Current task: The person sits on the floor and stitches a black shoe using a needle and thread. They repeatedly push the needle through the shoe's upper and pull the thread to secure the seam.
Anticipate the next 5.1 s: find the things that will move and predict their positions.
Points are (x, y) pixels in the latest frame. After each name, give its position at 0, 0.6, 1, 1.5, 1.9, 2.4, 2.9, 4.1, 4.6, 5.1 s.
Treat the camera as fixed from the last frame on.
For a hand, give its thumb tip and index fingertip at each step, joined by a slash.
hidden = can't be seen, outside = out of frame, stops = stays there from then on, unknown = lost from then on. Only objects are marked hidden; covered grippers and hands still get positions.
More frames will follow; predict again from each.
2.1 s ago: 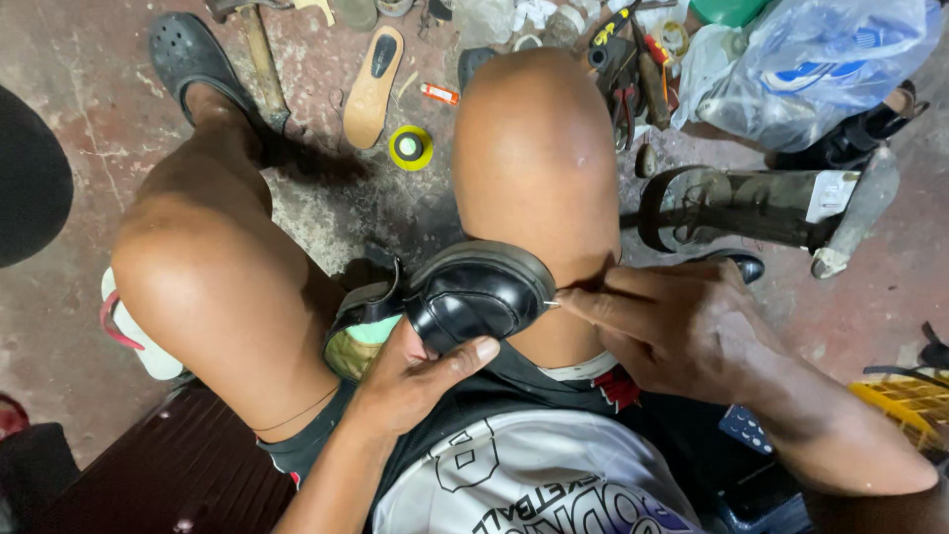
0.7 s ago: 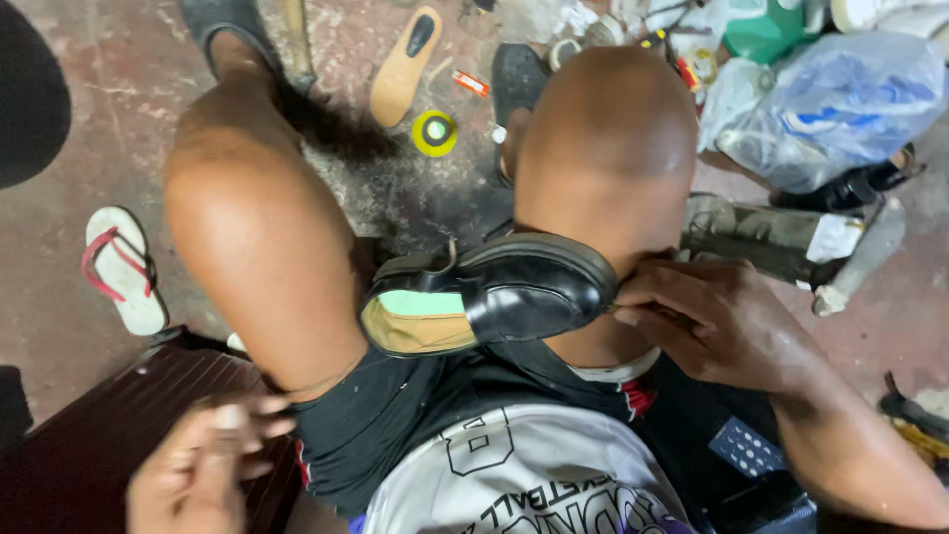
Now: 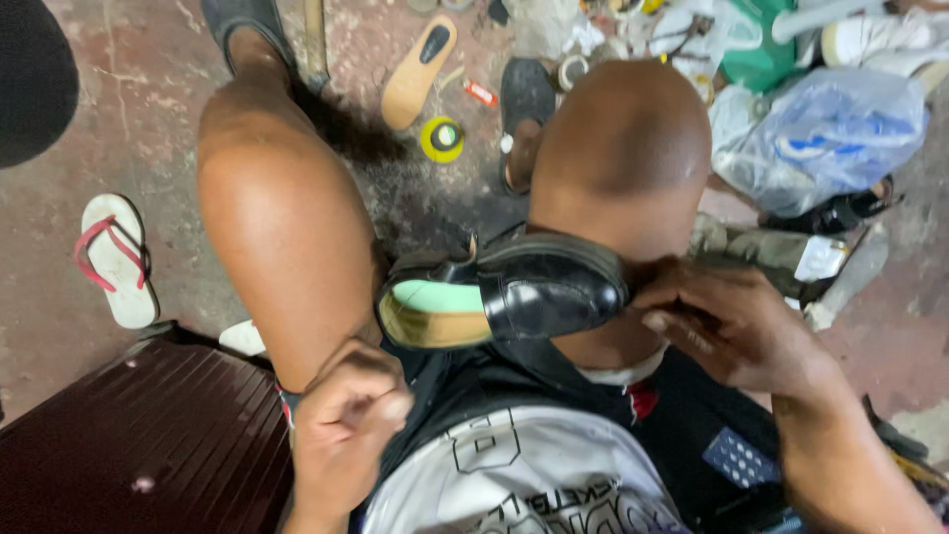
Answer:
black leather shoe with green insole: (504, 292) (511, 290) (507, 293) (500, 299) (505, 298) (507, 292) (533, 286) (522, 290) (514, 289) (523, 291)
stitching needle (awl): (629, 309) (636, 310) (632, 312) (644, 311) (654, 310) (665, 310) (740, 324) (629, 332) (682, 338) (750, 344)
black thread: hidden hidden hidden hidden hidden (673, 304) (680, 300) (662, 369) (669, 301) (671, 310)
left hand: (409, 395)/(400, 393) (509, 320)/(532, 317) (503, 327)/(539, 313) (509, 332)/(539, 322) (523, 332)/(554, 322) (507, 327)/(521, 327) (502, 339)/(489, 319) (659, 387)/(670, 261) (674, 395)/(671, 248) (468, 362)/(440, 311)
right hand: (647, 315)/(640, 301) (659, 316)/(647, 301) (653, 316)/(677, 298) (638, 327)/(640, 313) (637, 336)/(639, 315) (658, 310)/(711, 302) (700, 334)/(769, 321) (632, 329)/(639, 317) (764, 311)/(752, 295) (723, 368)/(753, 278)

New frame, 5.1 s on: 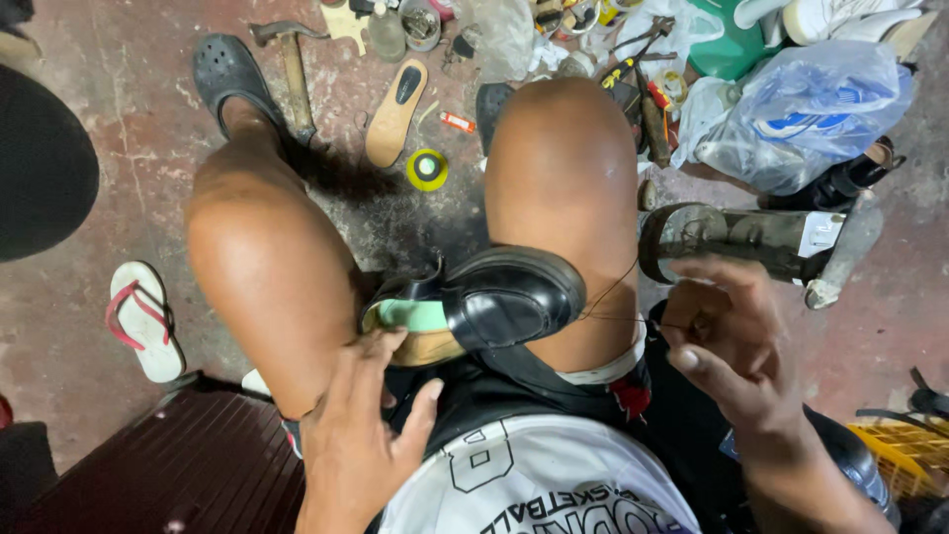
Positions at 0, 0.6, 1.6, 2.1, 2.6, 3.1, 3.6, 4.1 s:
black leather shoe with green insole: (477, 304) (467, 302) (478, 300) (444, 282) (457, 291) (479, 292) (484, 296) (479, 303)
stitching needle (awl): (685, 328) (595, 311) hidden hidden hidden hidden (588, 299) (576, 304)
black thread: (608, 304) hidden hidden hidden hidden (591, 296) (325, 402) (325, 402)
left hand: (433, 376)/(401, 332) (178, 458)/(180, 488) (440, 349)/(445, 337) (437, 329)/(405, 358) (426, 323)/(407, 347) (522, 329)/(523, 307) (516, 338)/(522, 312) (510, 386)/(529, 328)
right hand: (664, 353)/(680, 265) (544, 325)/(570, 267) (607, 324)/(620, 316) (495, 269)/(526, 286) (571, 241)/(583, 277) (665, 270)/(638, 247) (637, 325)/(607, 289) (620, 319)/(599, 300)

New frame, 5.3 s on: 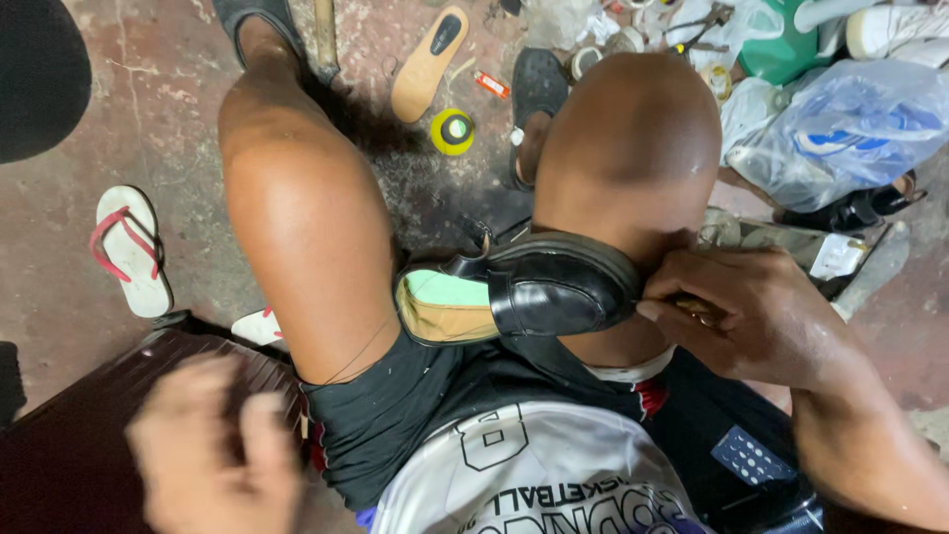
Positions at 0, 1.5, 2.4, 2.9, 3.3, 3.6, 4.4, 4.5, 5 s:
black leather shoe with green insole: (519, 288) (508, 285) (513, 285) (542, 280) (533, 278) (509, 277) (538, 291) (527, 289) (523, 288)
stitching needle (awl): (660, 304) hidden (684, 298) (738, 281) (714, 296) (738, 337) (702, 324) (699, 323) (683, 317)
black thread: (350, 360) (349, 353) (347, 354) (665, 289) (671, 290) (671, 291) (663, 291) (664, 281) (665, 283)
left hand: (267, 401)/(236, 369) (514, 319)/(553, 310) (503, 313)/(499, 331) (508, 322)/(499, 304) (659, 323)/(680, 293) (618, 286)/(621, 278) (682, 371)/(686, 209) (675, 372)/(679, 211) (684, 371)/(683, 215)
right hand: (654, 314)/(659, 294) (646, 330)/(615, 283) (650, 310)/(735, 292) (691, 277)/(742, 273) (686, 302)/(736, 295) (685, 344)/(700, 307) (712, 263)/(713, 252) (821, 200)/(817, 205) (723, 322)/(709, 290)

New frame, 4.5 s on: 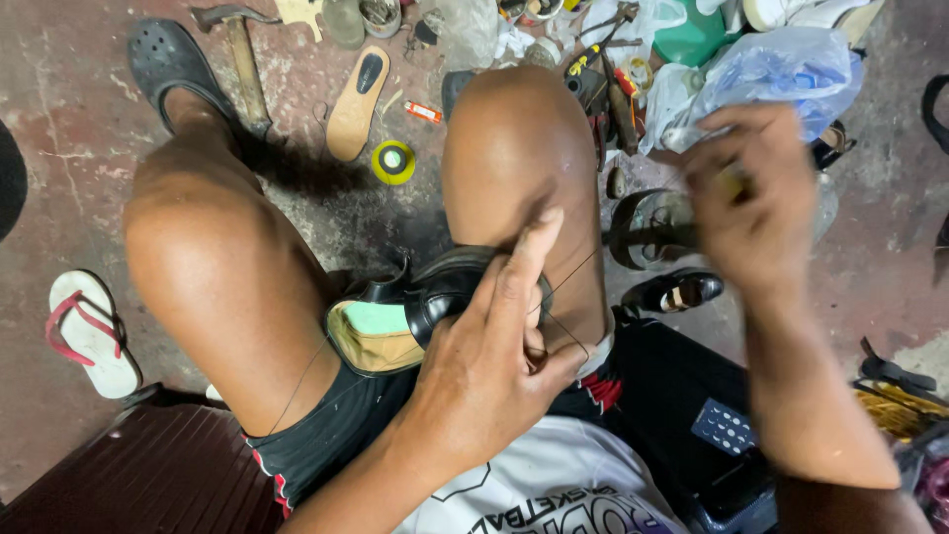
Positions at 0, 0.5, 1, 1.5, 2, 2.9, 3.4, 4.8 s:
black leather shoe with green insole: (427, 307) (429, 306) (439, 311) (437, 308) (445, 303) (447, 303) (403, 293) (446, 299)
stitching needle (awl): (614, 308) (606, 304) (587, 304) (564, 303) (568, 303) (588, 307) (430, 277) (546, 295)
black thread: (572, 274) (574, 276) (407, 350) (302, 396) (263, 433) (560, 313) (240, 419) (577, 278)
left hand: (581, 362)/(541, 209) (585, 359)/(544, 213) (379, 401)/(350, 396) (163, 481)/(148, 517) (406, 344)/(391, 365) (411, 346)/(412, 346) (400, 328)/(384, 351) (493, 326)/(492, 312)
right hand: (701, 172)/(697, 178) (643, 302)/(625, 274) (555, 343)/(566, 260) (515, 327)/(535, 265) (516, 332)/(536, 258) (604, 324)/(605, 331) (409, 260)/(436, 269) (591, 318)/(565, 290)

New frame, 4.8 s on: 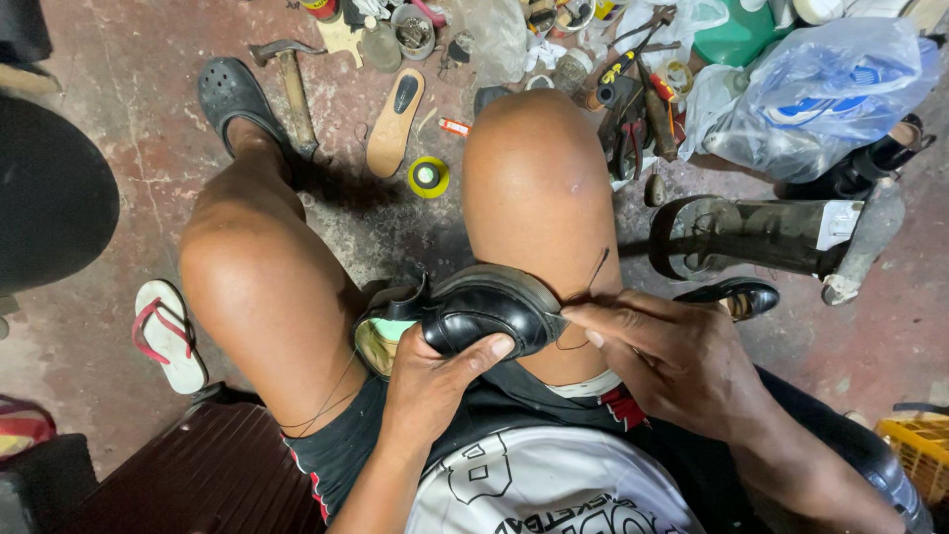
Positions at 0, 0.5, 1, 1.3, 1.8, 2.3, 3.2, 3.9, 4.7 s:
black leather shoe with green insole: (463, 314) (455, 321) (435, 316) (423, 314) (425, 315) (420, 332) (441, 303) (453, 325) (454, 327)
stitching needle (awl): (558, 313) (559, 322) (535, 315) (541, 313) (551, 310) (554, 319) hidden hidden (562, 325)
black thread: (584, 294) (584, 294) (584, 294) (584, 294) (316, 413) (291, 410) hidden (309, 412) (307, 411)
left hand: (507, 342)/(507, 328) (514, 354)/(508, 337) (510, 346)/(503, 329) (507, 343)/(497, 330) (211, 451)/(205, 462) (330, 429)/(325, 427) (466, 313)/(459, 314) (464, 358)/(492, 357) (470, 354)/(477, 359)
right hand: (605, 337)/(576, 309) (626, 362)/(578, 312) (579, 329)/(552, 313) (548, 331)/(534, 310) (570, 315)/(571, 303) (582, 326)/(562, 304) (514, 334)/(504, 308) (528, 385)/(534, 333) (560, 345)/(590, 308)

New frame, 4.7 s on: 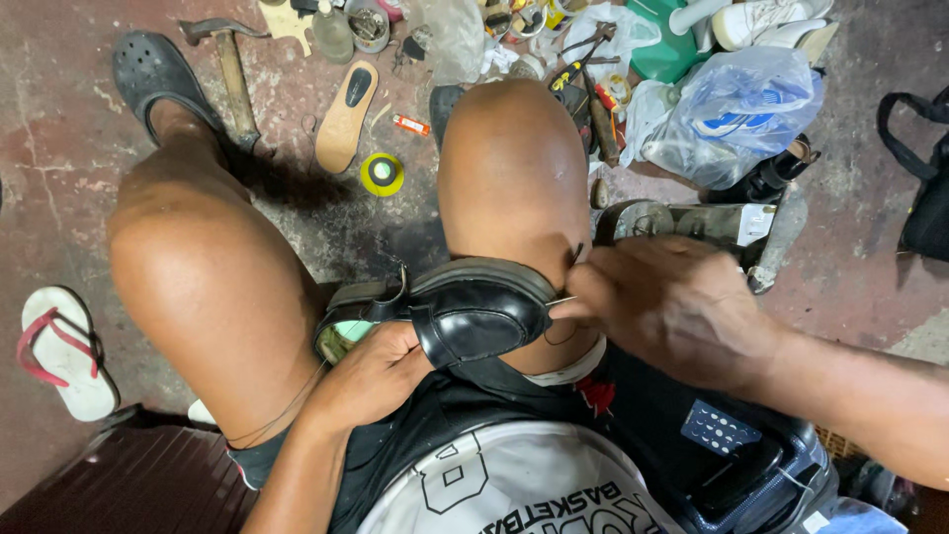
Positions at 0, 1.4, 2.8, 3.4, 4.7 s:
black leather shoe with green insole: (442, 313) (434, 302) (434, 302) (415, 318) (427, 306)
stitching needle (awl): (562, 301) (593, 335) (644, 319) (565, 294) hidden
black thread: (282, 411) (307, 393) (574, 289) (294, 407) (536, 342)
left hand: (455, 342)/(460, 349) (500, 304)/(509, 244) (411, 370)/(405, 317) (183, 489)/(169, 517) (414, 348)/(413, 340)
right hand: (561, 320)/(588, 284) (545, 339)/(551, 286) (613, 354)/(608, 263) (512, 328)/(526, 256) (565, 316)/(578, 312)

